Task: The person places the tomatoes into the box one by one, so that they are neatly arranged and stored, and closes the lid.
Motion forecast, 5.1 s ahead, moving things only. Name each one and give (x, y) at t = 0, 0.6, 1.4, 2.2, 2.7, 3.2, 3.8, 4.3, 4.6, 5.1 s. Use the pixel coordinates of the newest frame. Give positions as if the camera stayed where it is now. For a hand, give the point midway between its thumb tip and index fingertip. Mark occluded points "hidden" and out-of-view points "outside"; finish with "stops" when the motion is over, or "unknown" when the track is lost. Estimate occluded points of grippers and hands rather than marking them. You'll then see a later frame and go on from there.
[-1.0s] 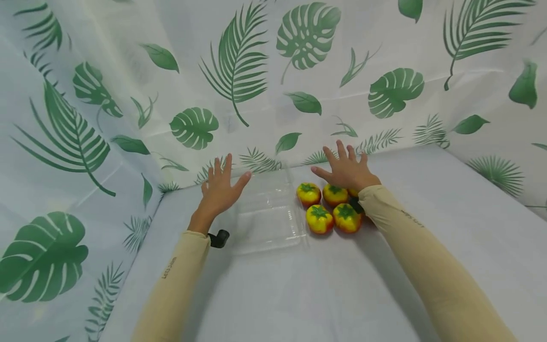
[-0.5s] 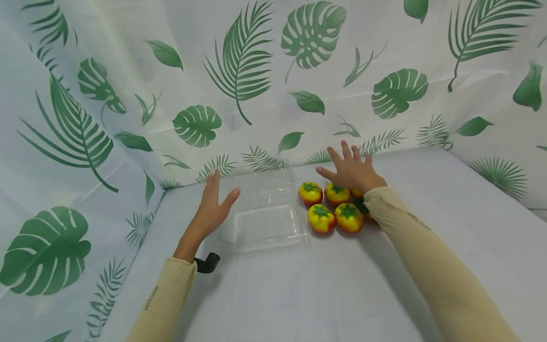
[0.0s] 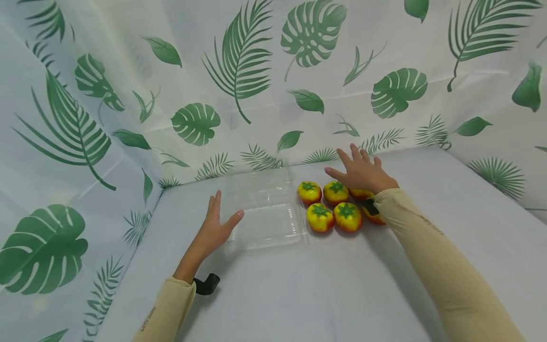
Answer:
yellow-red tomato: (360, 193) (360, 193) (360, 193) (360, 193) (360, 193) (360, 193) (362, 187) (372, 178) (369, 169) (345, 161)
left hand: (239, 200) (250, 215) stops
right hand: (341, 162) (360, 169) (376, 177) (367, 182) (368, 181) (362, 186) (363, 186) (374, 176) (371, 165) (350, 157)

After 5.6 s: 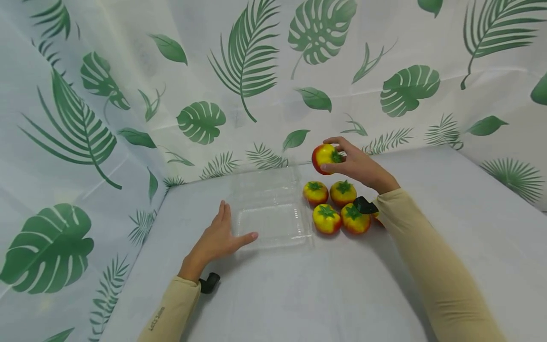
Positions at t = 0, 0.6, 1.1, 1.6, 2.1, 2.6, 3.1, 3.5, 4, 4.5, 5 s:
yellow-red tomato: (326, 159) (285, 165) (265, 171) (252, 183) (247, 199) (244, 208) stops
right hand: (331, 156) (291, 162) (272, 168) (259, 181) (253, 198) (251, 208) (252, 209) (253, 208) (257, 204) (261, 193) (282, 178)

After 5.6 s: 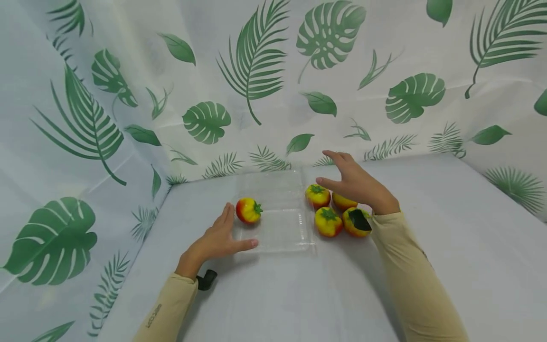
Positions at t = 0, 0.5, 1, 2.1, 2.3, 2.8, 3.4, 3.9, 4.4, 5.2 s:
yellow-red tomato: (388, 217) (388, 217) (388, 217) (390, 208) (390, 201) (387, 187) (366, 178) (348, 176) (316, 182) (274, 196)
right hand: (328, 167) (366, 170) (379, 189) (386, 203) (388, 196) (389, 181) (366, 172) (348, 171) (318, 178) (277, 192)

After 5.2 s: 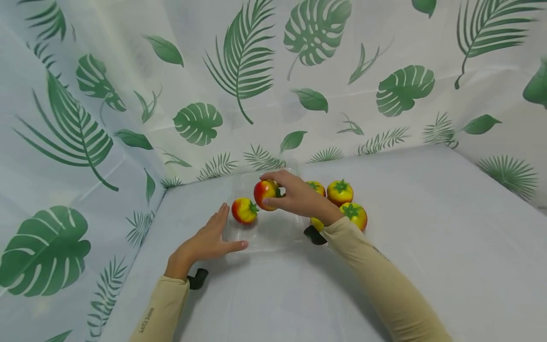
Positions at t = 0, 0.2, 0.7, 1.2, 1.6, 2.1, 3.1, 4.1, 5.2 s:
yellow-red tomato: (268, 195) (260, 203) (250, 219) (247, 227) (245, 231) stops
right hand: (271, 191) (263, 199) (254, 217) (250, 224) (250, 229) (251, 228) (268, 204) (341, 165) (355, 182)

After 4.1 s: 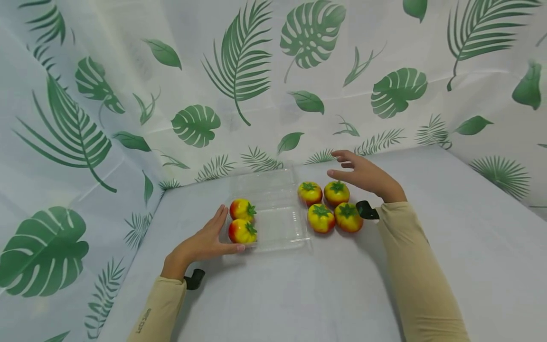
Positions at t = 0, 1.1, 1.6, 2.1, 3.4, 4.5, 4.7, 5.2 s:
yellow-red tomato: (336, 194) (336, 194) (336, 194) (337, 193) (345, 175) (320, 166) (318, 169) (317, 173)
right hand: (337, 165) (351, 182) (345, 190) (345, 191) (353, 173) (326, 161) (323, 166) (320, 168)

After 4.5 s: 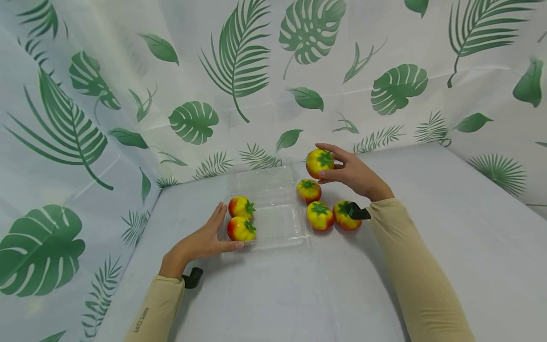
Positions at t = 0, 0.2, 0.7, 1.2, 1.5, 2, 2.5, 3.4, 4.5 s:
yellow-red tomato: (320, 163) (317, 166) (316, 171) (313, 171) (309, 172) (299, 173) (282, 174) (265, 181) (262, 197)
right hand: (326, 159) (322, 163) (319, 165) (316, 165) (312, 167) (302, 168) (287, 169) (271, 178) (268, 196)

